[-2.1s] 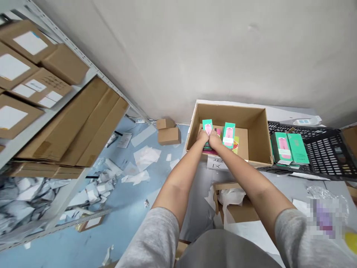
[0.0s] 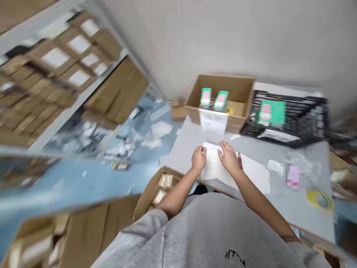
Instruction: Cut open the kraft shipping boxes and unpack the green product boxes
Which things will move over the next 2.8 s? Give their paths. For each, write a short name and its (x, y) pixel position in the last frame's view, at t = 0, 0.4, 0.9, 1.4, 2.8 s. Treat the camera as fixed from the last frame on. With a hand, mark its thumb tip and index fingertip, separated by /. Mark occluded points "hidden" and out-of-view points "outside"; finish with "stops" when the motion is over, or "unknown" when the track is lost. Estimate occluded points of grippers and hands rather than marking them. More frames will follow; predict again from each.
long taped kraft box: hidden (170, 180) (170, 180) (172, 181) (159, 181)
square kraft box with white label: hidden (164, 181) (164, 181) (164, 181) (136, 191)
left hand: (205, 149)/(207, 150) (152, 199)/(158, 200) unknown
right hand: (219, 151)/(218, 143) (171, 183)/(166, 179) (167, 192)/(159, 188) (172, 182)/(167, 178) (161, 188)/(159, 173)

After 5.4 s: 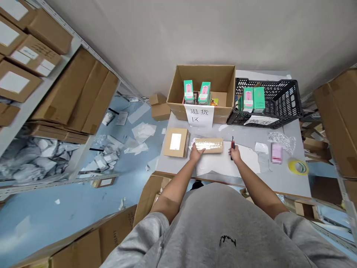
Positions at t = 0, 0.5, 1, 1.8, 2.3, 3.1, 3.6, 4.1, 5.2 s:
red and black utility knife: (233, 147) (229, 147) (227, 147) (229, 150) (230, 148) (230, 148) (228, 148) (229, 145) (224, 151)
left hand: (207, 148)/(197, 142) (200, 149)/(196, 145) (201, 152)/(199, 143) (198, 148)/(197, 145) unknown
right hand: (227, 147)/(229, 146) (221, 147)/(227, 147) (220, 148)/(225, 146) (220, 150)/(225, 150) (223, 143)/(226, 146) (223, 143)/(227, 145) (221, 145)/(225, 147) (221, 141)/(227, 143) (222, 153)/(224, 154)

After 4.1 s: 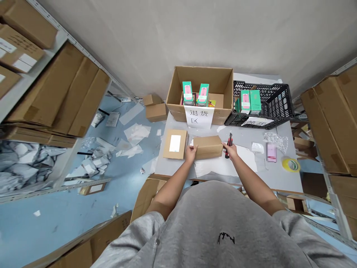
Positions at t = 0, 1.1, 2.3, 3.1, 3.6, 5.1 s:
red and black utility knife: (229, 146) (223, 152) (205, 150) (211, 150) (209, 149) (228, 152)
right hand: (220, 142)/(226, 144) (221, 154)/(223, 154) (202, 151)/(200, 148) (213, 151)/(209, 149) (209, 150)/(205, 148) (227, 152)/(224, 151)

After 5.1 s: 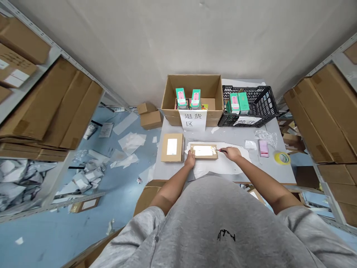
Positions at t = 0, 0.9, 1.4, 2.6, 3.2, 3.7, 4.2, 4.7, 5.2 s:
red and black utility knife: (223, 150) (213, 149) (221, 150) (219, 148) (220, 149) (220, 150) (220, 151) (221, 147) (219, 156)
left hand: (193, 152)/(191, 149) (203, 153)/(198, 143) (203, 153)/(198, 142) (204, 150)/(204, 142) (203, 151)/(203, 144) (207, 150)/(211, 145) (211, 151)/(214, 145) stops
right hand: (222, 151)/(220, 150) (213, 151)/(210, 149) (221, 152)/(218, 151) (211, 152)/(217, 148) (212, 152)/(218, 149) (214, 151)/(217, 149) (213, 151)/(217, 151) (220, 149)/(220, 148) (216, 152)/(216, 155)

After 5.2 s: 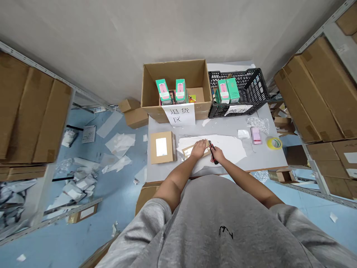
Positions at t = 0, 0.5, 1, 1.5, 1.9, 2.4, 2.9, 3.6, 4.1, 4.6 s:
red and black utility knife: (213, 150) (212, 152) (213, 153) (210, 153) (210, 156) (211, 155) (217, 146) (211, 140) (215, 147) (214, 151)
left hand: (207, 147)/(207, 139) (206, 146)/(206, 140) (208, 147)/(206, 140) (207, 145)/(206, 139) (208, 146)/(207, 140) (206, 145)/(207, 139) (207, 145)/(207, 139) (210, 153)/(206, 145) stops
right hand: (209, 147)/(210, 150) (209, 148)/(209, 151) (209, 149)/(209, 152) (210, 148)/(207, 150) (209, 149)/(208, 151) (208, 144)/(209, 150) (211, 142)/(215, 144) (205, 144)/(209, 142) (212, 143)/(212, 143) (214, 153)/(212, 147)

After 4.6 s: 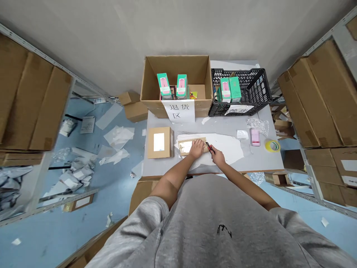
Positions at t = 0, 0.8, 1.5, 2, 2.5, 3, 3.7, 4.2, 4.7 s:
red and black utility knife: (211, 150) (213, 146) (209, 144) (210, 138) (210, 141) (207, 148) (210, 149) (207, 135) (208, 138)
left hand: (204, 145)/(204, 146) (200, 154)/(201, 138) (187, 139)/(178, 137) (198, 146)/(193, 140) (200, 146)/(201, 137) (201, 143)/(201, 136) (202, 144)/(201, 136) (205, 154)/(202, 145) (206, 153)/(203, 145)
right hand: (211, 152)/(210, 146) (211, 149)/(212, 145) (200, 151)/(209, 141) (203, 145)/(210, 136) (203, 146)/(209, 139) (205, 145)/(206, 149) (208, 146)/(209, 149) (202, 140)/(206, 138) (204, 140)/(207, 140)

